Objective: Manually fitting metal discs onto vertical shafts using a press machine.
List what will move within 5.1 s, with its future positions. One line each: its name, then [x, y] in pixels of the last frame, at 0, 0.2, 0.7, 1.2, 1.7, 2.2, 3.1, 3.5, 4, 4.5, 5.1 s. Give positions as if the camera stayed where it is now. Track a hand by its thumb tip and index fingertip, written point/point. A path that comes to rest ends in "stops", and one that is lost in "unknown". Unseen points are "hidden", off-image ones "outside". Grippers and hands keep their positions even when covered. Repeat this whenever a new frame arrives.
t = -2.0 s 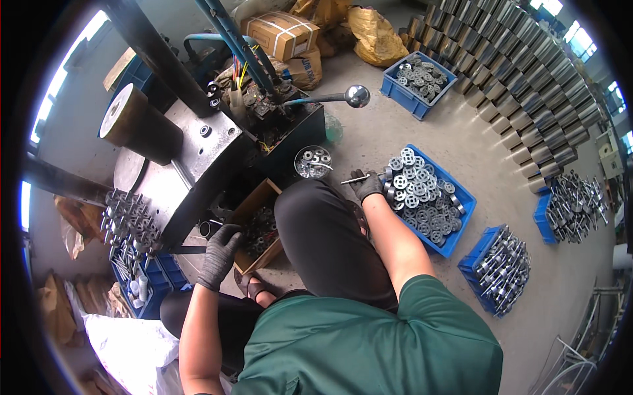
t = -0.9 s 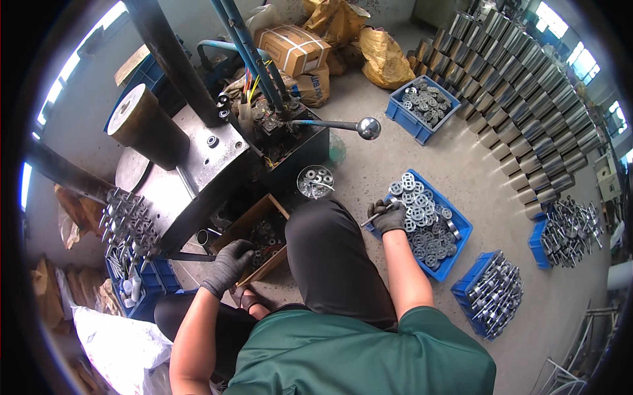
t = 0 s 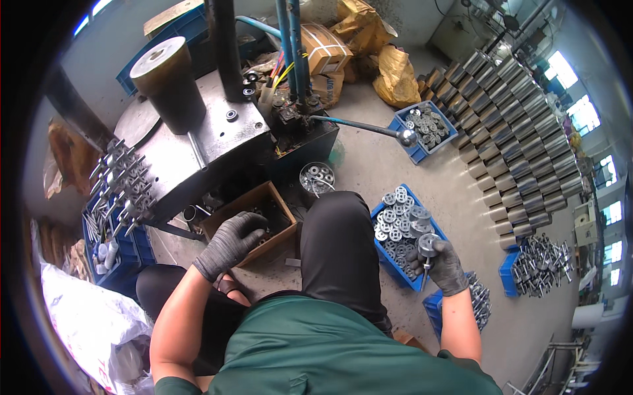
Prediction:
steel shaft with collar: [425, 274] hidden hidden hidden [286, 226] [292, 220] [239, 184] [233, 175] [242, 166] [239, 170] [207, 169]
perforated metal disc: [428, 244] [407, 246] [272, 225] [287, 232] [281, 181] [269, 181] [226, 127] [181, 69] [164, 45] [159, 51] [159, 51]
pair of perforated metal discs: [420, 219] [370, 213] [216, 233] [226, 231] [205, 194] [198, 190] stops
steel sleeve tube: [197, 150] [197, 150] [197, 150] [197, 150] [197, 150] [197, 150] [192, 153] [192, 150] [201, 144] [199, 146] [177, 150]
blue press lever with ball knob: [362, 126] [362, 126] [362, 126] [362, 126] [362, 126] [362, 126] [362, 126] [362, 126] [362, 126] [362, 126] [348, 123]
left hand: [262, 234]/[264, 223] [267, 234]/[272, 213] [247, 226]/[255, 211] [237, 219]/[256, 218] [214, 191]/[207, 190] [226, 200]/[227, 196] [250, 193]/[254, 187] [241, 180]/[245, 178] [248, 172]/[247, 170] [247, 172]/[246, 171] [219, 177]/[201, 154]
right hand: [438, 240]/[417, 244] [421, 244]/[386, 252] [270, 233]/[275, 238] [303, 241]/[279, 256] [295, 162]/[262, 173] [284, 186]/[269, 167] [240, 131]/[240, 104] [195, 69]/[199, 52] [165, 49]/[177, 29] [223, 47]/[206, 44] [380, 134]/[374, 129]

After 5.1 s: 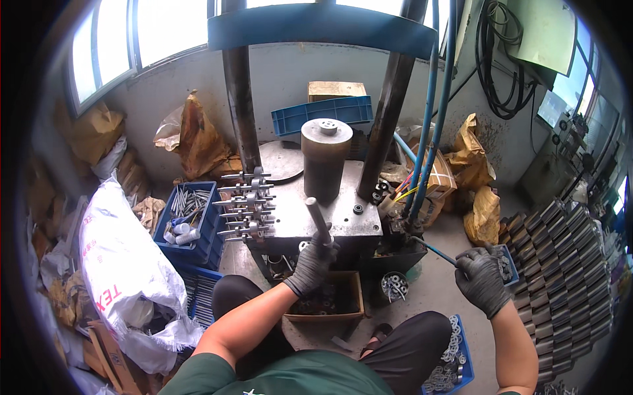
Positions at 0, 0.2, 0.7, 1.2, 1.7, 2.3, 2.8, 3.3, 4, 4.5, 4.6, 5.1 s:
steel shaft with collar: [326, 240] [316, 209] [314, 104] [329, 110] stops
steel sleeve tube: [316, 215] [279, 178] [282, 74] [332, 66] [328, 63] [328, 61] [331, 61] [331, 65] [325, 74] [331, 78] stops
blue press lever with ball knob: [443, 256] [445, 242] [445, 218] [442, 224] [434, 250] [433, 266] [434, 269] [434, 267] [432, 254] [447, 233] [440, 249] [434, 264]
left hand: [333, 251]/[328, 227] [322, 212]/[309, 186] [314, 101]/[308, 92] [330, 106]/[329, 92] [330, 105]/[326, 92] [331, 106]/[329, 105] [334, 106]/[331, 106] stops
right hand: [461, 270]/[459, 265] [464, 225]/[462, 214] [453, 168]/[457, 163] [458, 189]/[458, 186] [447, 275]/[443, 261] [445, 304]/[441, 293] [442, 307]/[444, 306] [442, 305]/[446, 306] [456, 275]/[454, 267] [473, 207]/[470, 191] [464, 254]/[461, 241] [447, 302]/[445, 294]

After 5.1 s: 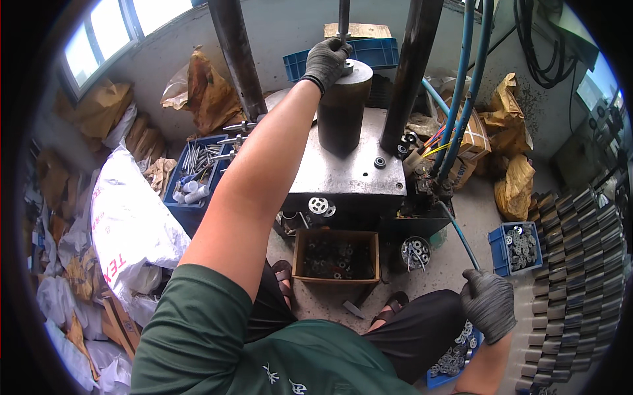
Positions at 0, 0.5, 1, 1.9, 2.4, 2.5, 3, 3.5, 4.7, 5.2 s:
steel shaft with collar: [343, 43] [344, 45] [343, 54] [344, 56] [342, 57] [343, 58] [341, 57] hidden [368, 241] [347, 199]
perforated metal disc: [347, 67] [347, 67] [347, 67] [347, 67] [347, 67] [347, 67] [345, 68] hidden [371, 246] [367, 218]
steel sleeve tube: [344, 16] [345, 18] [344, 21] [345, 21] [344, 21] [344, 21] [340, 21] [349, 29] [357, 171] [353, 172]
blue press lever with ball knob: [462, 238] [461, 244] [462, 237] [463, 238] [462, 234] [462, 234] [482, 180] [473, 176] [476, 232] [476, 232]
left hand: [352, 47]/[349, 47] [350, 47]/[347, 46] [346, 38]/[347, 45] [345, 40]/[348, 47] [345, 40]/[348, 46] [345, 40]/[348, 45] [345, 39]/[347, 42] [353, 56]/[350, 48] [374, 214]/[374, 222] [360, 215]/[362, 202]
right hand: [471, 287]/[469, 277] [462, 301]/[465, 296] [471, 287]/[469, 277] [472, 286]/[469, 274] [474, 284]/[470, 273] [475, 283]/[472, 270] [507, 114]/[509, 112] [491, 105]/[502, 115] [393, 243]/[391, 237] [386, 220]/[367, 215]

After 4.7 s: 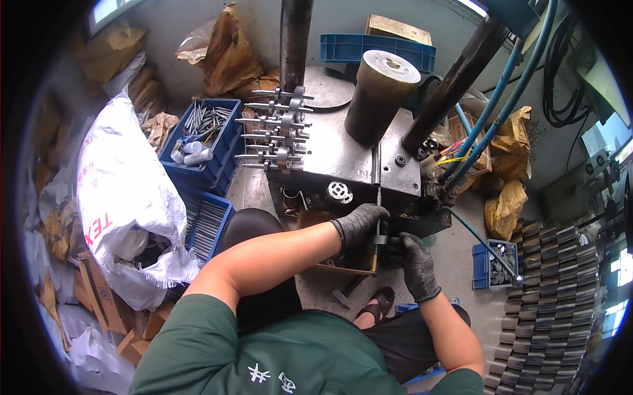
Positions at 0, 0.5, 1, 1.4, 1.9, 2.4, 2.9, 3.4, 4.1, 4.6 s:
steel shaft with collar: [378, 233] [371, 190] [353, 184] [286, 152] [264, 141] [274, 123] hidden hidden hidden hidden
perforated metal disc: [380, 239] [388, 212] [359, 204] [306, 171] [277, 142] [285, 122] hidden hidden hidden hidden
left hand: [388, 209]/[386, 216] [384, 208]/[384, 195] [360, 200]/[354, 192] [288, 144]/[290, 142] [253, 133]/[259, 135] [270, 160]/[284, 147] [283, 160]/[289, 149] [284, 156]/[287, 148] [293, 123]/[283, 121] [306, 120]/[292, 120]
right hand: [404, 239]/[400, 233] [404, 217]/[385, 208] [395, 217]/[374, 220] [394, 221]/[373, 223] [394, 217]/[374, 219] [407, 217]/[387, 217] [416, 219]/[397, 216] [420, 219]/[399, 212] [414, 203]/[402, 198] [430, 217]/[412, 210]

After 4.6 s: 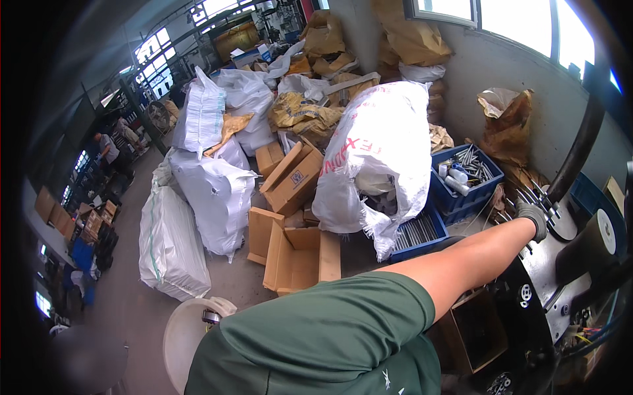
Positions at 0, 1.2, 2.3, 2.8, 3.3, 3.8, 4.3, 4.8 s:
plain steel shaft: hidden hidden hidden [430, 223] [577, 249] [578, 277] [566, 264] [561, 270]
left hand: [544, 231]/[536, 223] [408, 238]/[408, 235] [401, 253]/[398, 246] [428, 226]/[428, 224] [577, 242]/[580, 246] [559, 299]/[560, 293] [555, 287]/[556, 285] [556, 287]/[556, 285]
right hand: [553, 356]/[549, 344] [523, 372]/[521, 368] [497, 384]/[498, 383] [497, 378]/[499, 375] [471, 368]/[473, 363] [446, 319]/[448, 310] [442, 325]/[443, 315] [464, 336]/[464, 326]

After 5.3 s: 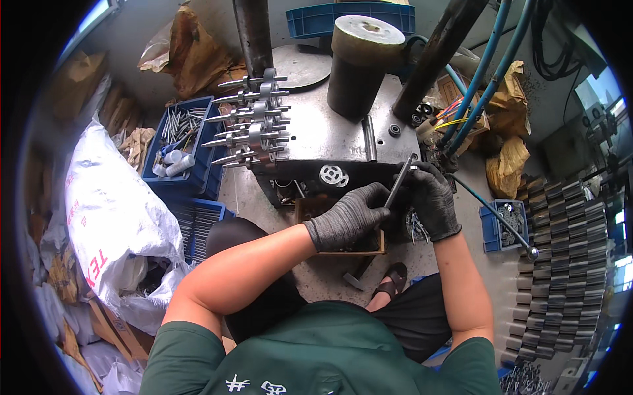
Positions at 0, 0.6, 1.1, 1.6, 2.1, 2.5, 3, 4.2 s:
pair of perforated metal discs: [333, 176] [333, 176] [333, 176] [333, 176] [333, 176] [332, 175] hidden [374, 225]
plain steel shaft: [399, 183] [402, 193] [395, 197] [389, 200] [384, 179] hidden hidden hidden
small metal collar ring: [413, 169] [413, 173] [405, 177] [398, 181] hidden hidden hidden hidden
left hand: [389, 213]/[390, 201] [391, 221]/[390, 214] [389, 223]/[389, 215] [385, 224]/[385, 215] [366, 204]/[362, 204] [342, 179]/[330, 175] [346, 178]/[333, 172] [374, 224]/[375, 214]
right hand: [418, 176]/[411, 166] [432, 170]/[424, 159] [412, 171]/[402, 169] [402, 179]/[391, 175] [383, 174]/[373, 172] [346, 176]/[349, 171] [332, 175]/[334, 171] [365, 241]/[368, 218]

